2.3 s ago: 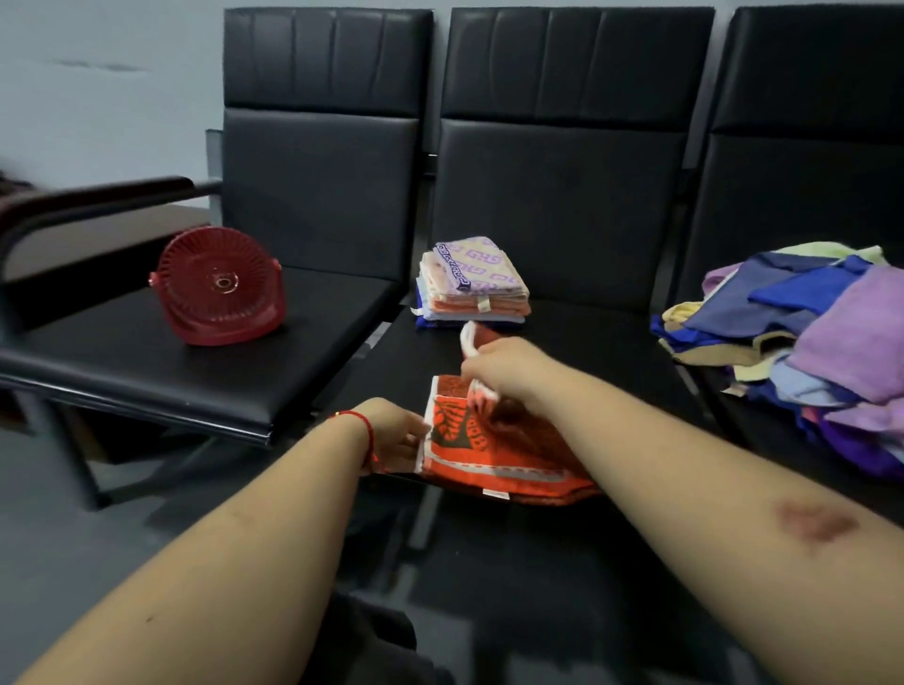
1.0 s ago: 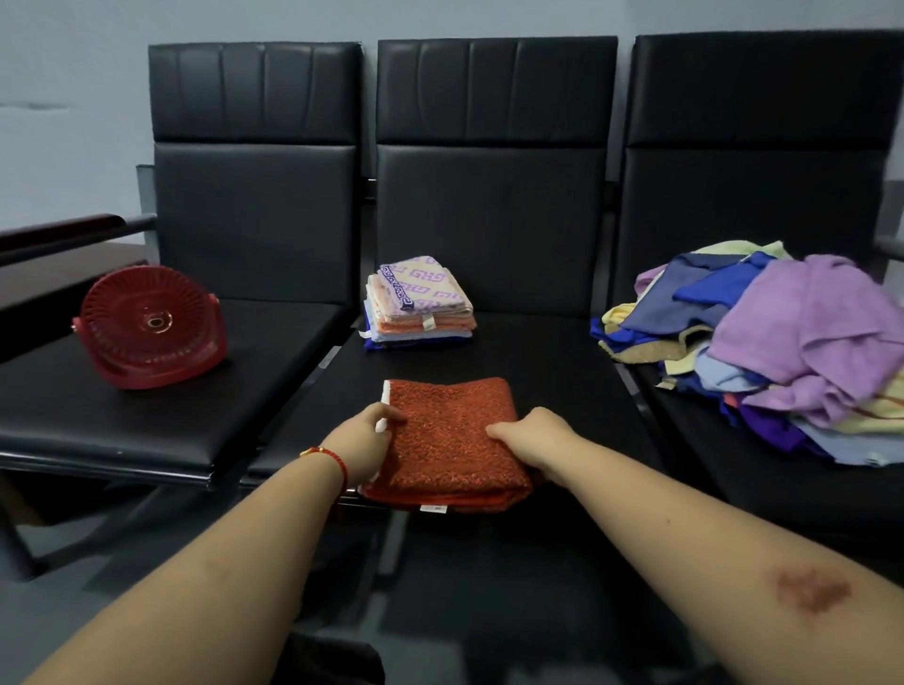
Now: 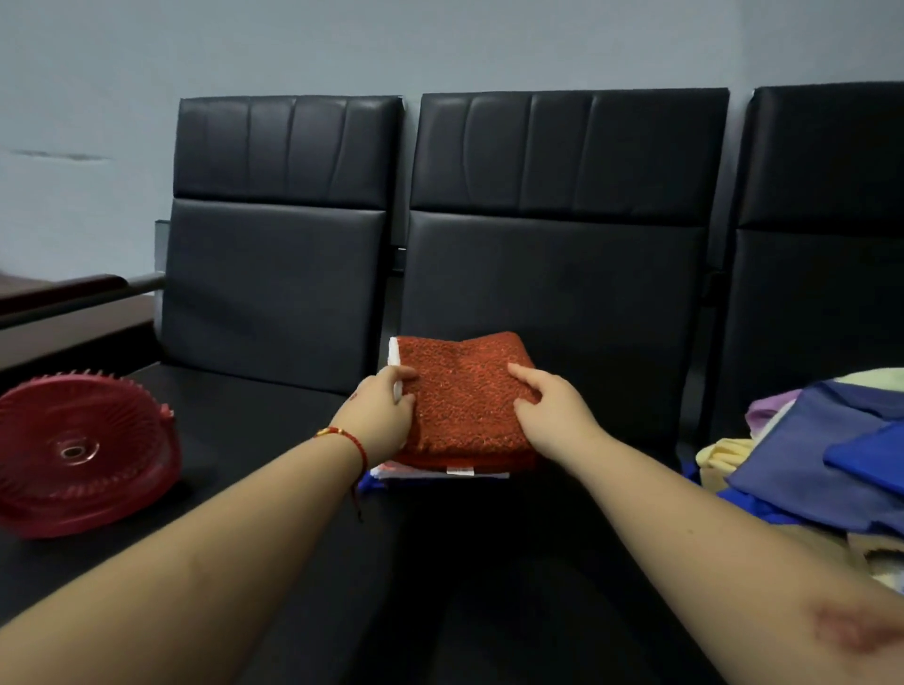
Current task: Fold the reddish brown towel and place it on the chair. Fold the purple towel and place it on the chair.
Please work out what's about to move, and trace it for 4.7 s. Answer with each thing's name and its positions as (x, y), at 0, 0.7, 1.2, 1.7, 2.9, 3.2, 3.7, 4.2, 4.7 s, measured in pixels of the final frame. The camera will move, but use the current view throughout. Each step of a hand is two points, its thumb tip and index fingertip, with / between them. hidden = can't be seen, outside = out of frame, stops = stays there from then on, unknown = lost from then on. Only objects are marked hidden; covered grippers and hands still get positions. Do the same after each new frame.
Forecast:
reddish brown towel: (462, 401) (448, 399) (440, 406) (428, 379) (447, 385) stops
purple towel: (887, 582) hidden hidden hidden outside outside outside outside outside
left hand: (409, 387)/(414, 365) (445, 377)/(435, 354) (433, 397)/(426, 375) (493, 397)/(492, 364) outside outside outside outside outside
right hand: (520, 396)/(507, 360) (445, 372)/(445, 348) (439, 393)/(436, 373) (485, 416)/(489, 387) outside outside outside outside outside

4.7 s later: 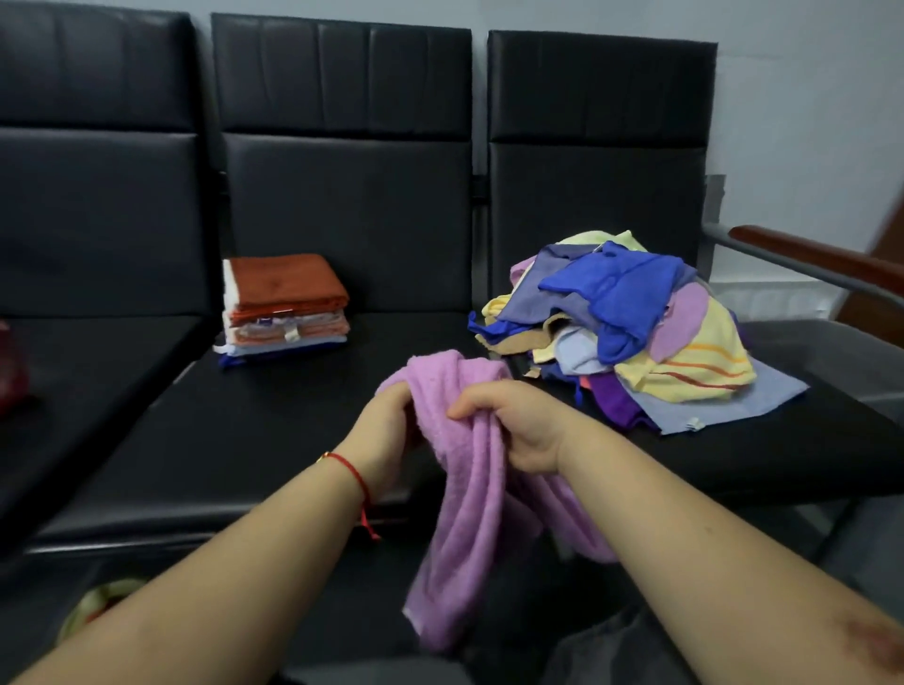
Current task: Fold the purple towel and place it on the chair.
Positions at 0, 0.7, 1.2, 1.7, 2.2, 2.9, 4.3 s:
purple towel: (466, 466) (455, 518) (424, 526) (370, 573) (376, 538) (398, 585) (379, 497)
left hand: (430, 387)/(447, 394) (415, 463)/(422, 465) (292, 407)/(311, 410) (227, 409)/(265, 385) (182, 439)/(211, 402) (183, 465)/(190, 461) (282, 424)/(274, 427)
right hand: (446, 419)/(428, 419) (421, 481)/(409, 441) (547, 488)/(538, 483) (552, 453)/(519, 425) (553, 439)/(528, 429) (538, 476)/(552, 482) (418, 412)/(446, 365)

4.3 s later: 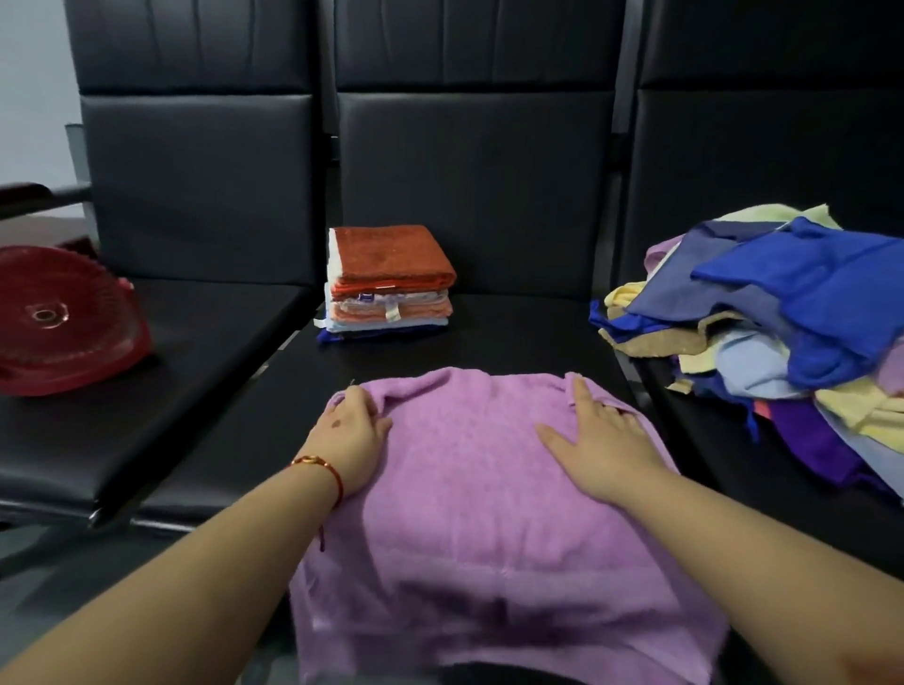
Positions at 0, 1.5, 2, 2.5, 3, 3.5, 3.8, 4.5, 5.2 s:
purple towel: (487, 516) (494, 457) (490, 445) (487, 414) (492, 417) (491, 418) (489, 419) stops
left hand: (384, 414)/(377, 416) (281, 483)/(260, 492) (428, 501)/(401, 442) (436, 444)/(406, 399) (345, 449)/(317, 462) (346, 444)/(335, 459) (312, 398)/(321, 421) (302, 500)/(291, 513) (333, 471)/(319, 489)
right hand: (540, 419)/(576, 365) (671, 517)/(695, 466) (558, 503)/(602, 444) (558, 444)/(591, 401) (648, 465)/(673, 475) (650, 427)/(657, 468) (664, 395)/(649, 411) (675, 477)/(670, 475) (656, 495)/(667, 504)

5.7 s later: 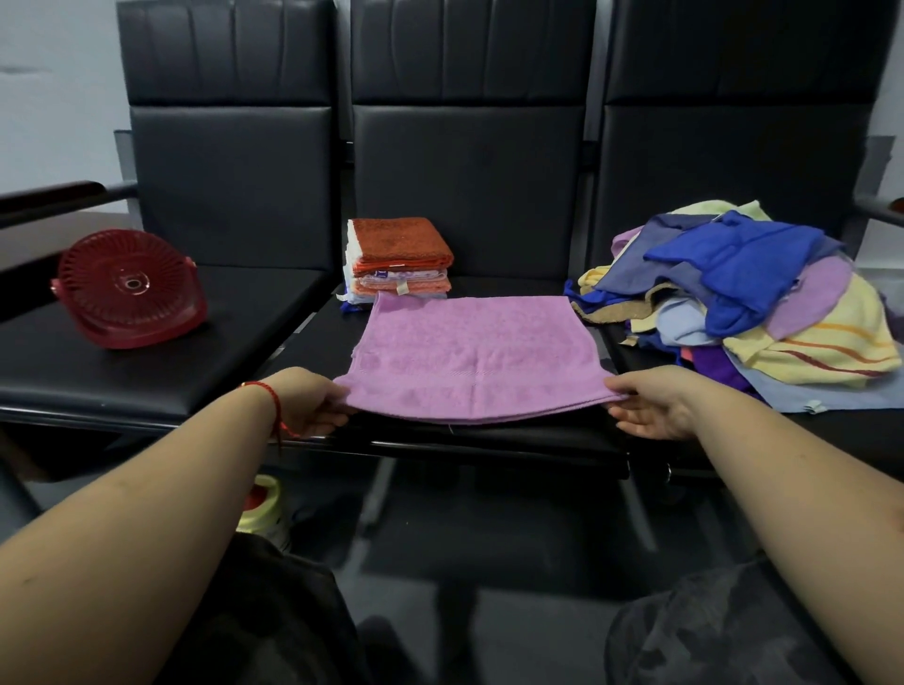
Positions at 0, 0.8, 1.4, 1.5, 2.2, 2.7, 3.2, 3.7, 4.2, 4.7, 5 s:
purple towel: (477, 357) (471, 318) (477, 425) (476, 428) (464, 409) (462, 396) (462, 400) (462, 400) (427, 400) (408, 414) (412, 404)
left hand: (346, 393)/(348, 402) (218, 161)/(247, 165) (343, 341)/(348, 320) (349, 340)/(351, 314) (355, 271)/(368, 254) (316, 320)/(333, 306) (319, 440)/(320, 442) (327, 431)/(323, 432) (341, 418)/(338, 427) (331, 381)/(327, 405) (339, 395)/(327, 397)
right hand: (601, 389)/(605, 396) (804, 135)/(780, 138) (599, 341)/(598, 336) (594, 343)/(590, 329) (567, 269)/(557, 259) (594, 320)/(588, 312) (587, 409)/(600, 418) (587, 393)/(608, 388) (453, 295)/(466, 292) (353, 378)/(343, 382) (440, 389)/(469, 404)

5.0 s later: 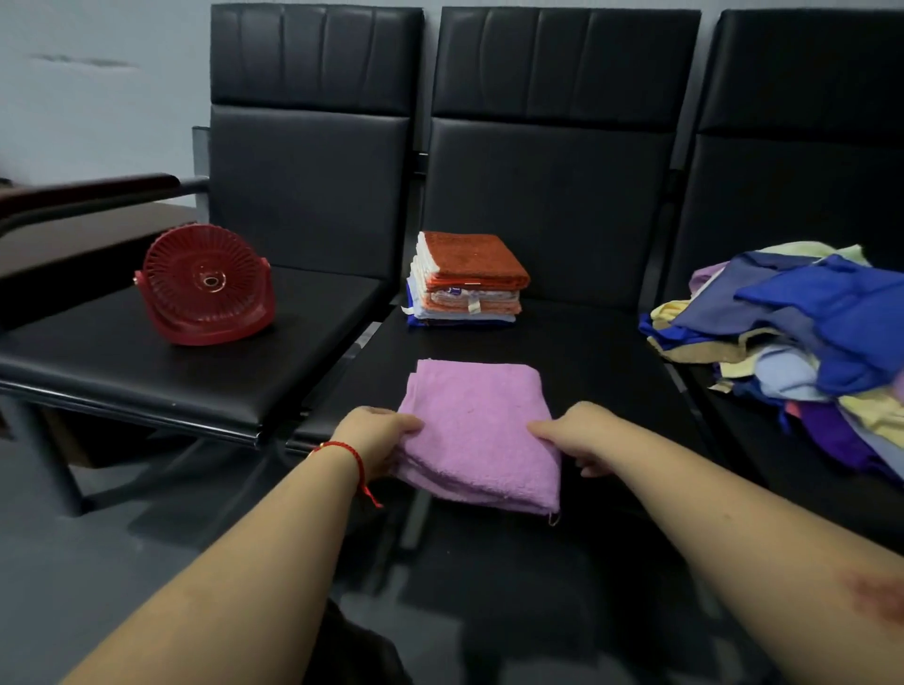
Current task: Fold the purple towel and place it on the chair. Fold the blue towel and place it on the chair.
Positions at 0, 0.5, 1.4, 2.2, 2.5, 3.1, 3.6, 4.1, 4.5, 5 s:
purple towel: (477, 431) (493, 437) (495, 278) (466, 257) (466, 248) stops
blue towel: (840, 314) (840, 314) (840, 314) (840, 314) (840, 314) (840, 314) (822, 316) (818, 310) (840, 286) (625, 431)
left hand: (425, 421)/(410, 421) (419, 442)/(456, 402) (451, 264)/(458, 236) (436, 246)/(428, 225) (548, 242)/(544, 222) (847, 339)/(829, 323) (865, 338)/(825, 310) (857, 299)/(893, 300) (853, 183)/(900, 184) (531, 365)/(565, 360)
right hand: (530, 424)/(562, 444) (553, 411)/(527, 387) (545, 256)/(527, 235) (510, 246)/(511, 231) (575, 255)/(577, 240) (883, 369)/(876, 348) (895, 333)/(903, 297) outside outside (676, 442)/(720, 450)

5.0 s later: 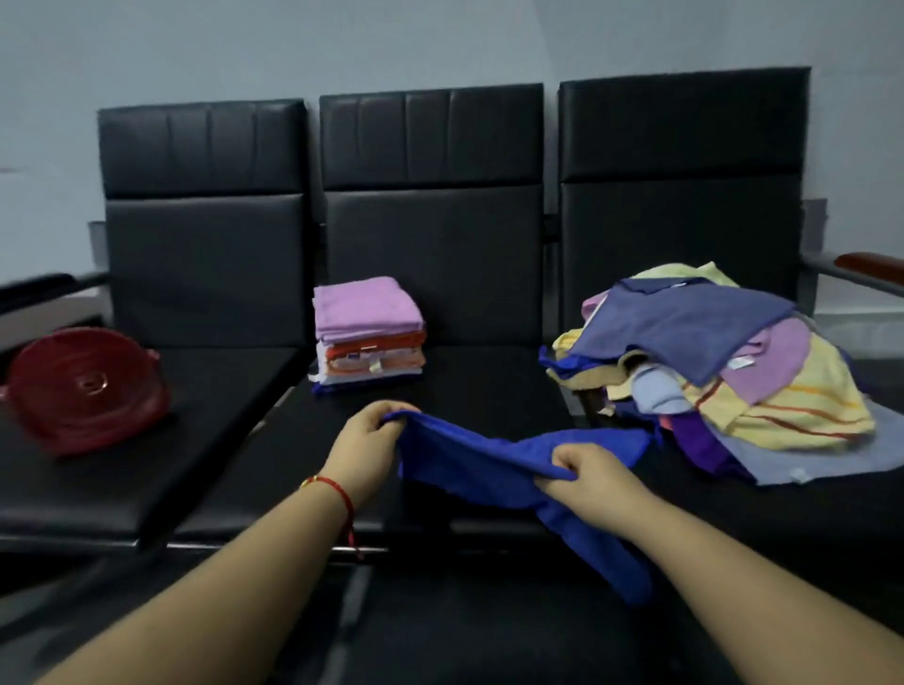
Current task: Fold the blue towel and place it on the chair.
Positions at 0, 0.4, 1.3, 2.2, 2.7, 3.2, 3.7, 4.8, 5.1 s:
blue towel: (516, 473) (500, 504) (448, 585) (459, 539) (464, 514) (458, 511) (471, 480) (462, 458) (464, 459)
left hand: (395, 432)/(421, 423) (339, 432)/(360, 432) (267, 476)/(270, 498) (326, 439)/(343, 433) (327, 419)/(347, 428) (311, 474)/(322, 446) (329, 457)/(340, 423) (319, 486)/(314, 494) (324, 484)/(306, 476)
right hand: (539, 484)/(570, 487) (487, 587)/(500, 569) (590, 501)/(602, 495) (580, 447)/(565, 451) (581, 398)/(585, 411) (558, 467)/(566, 480) (576, 444)/(571, 405) (591, 468)/(595, 465) (592, 462)/(596, 457)

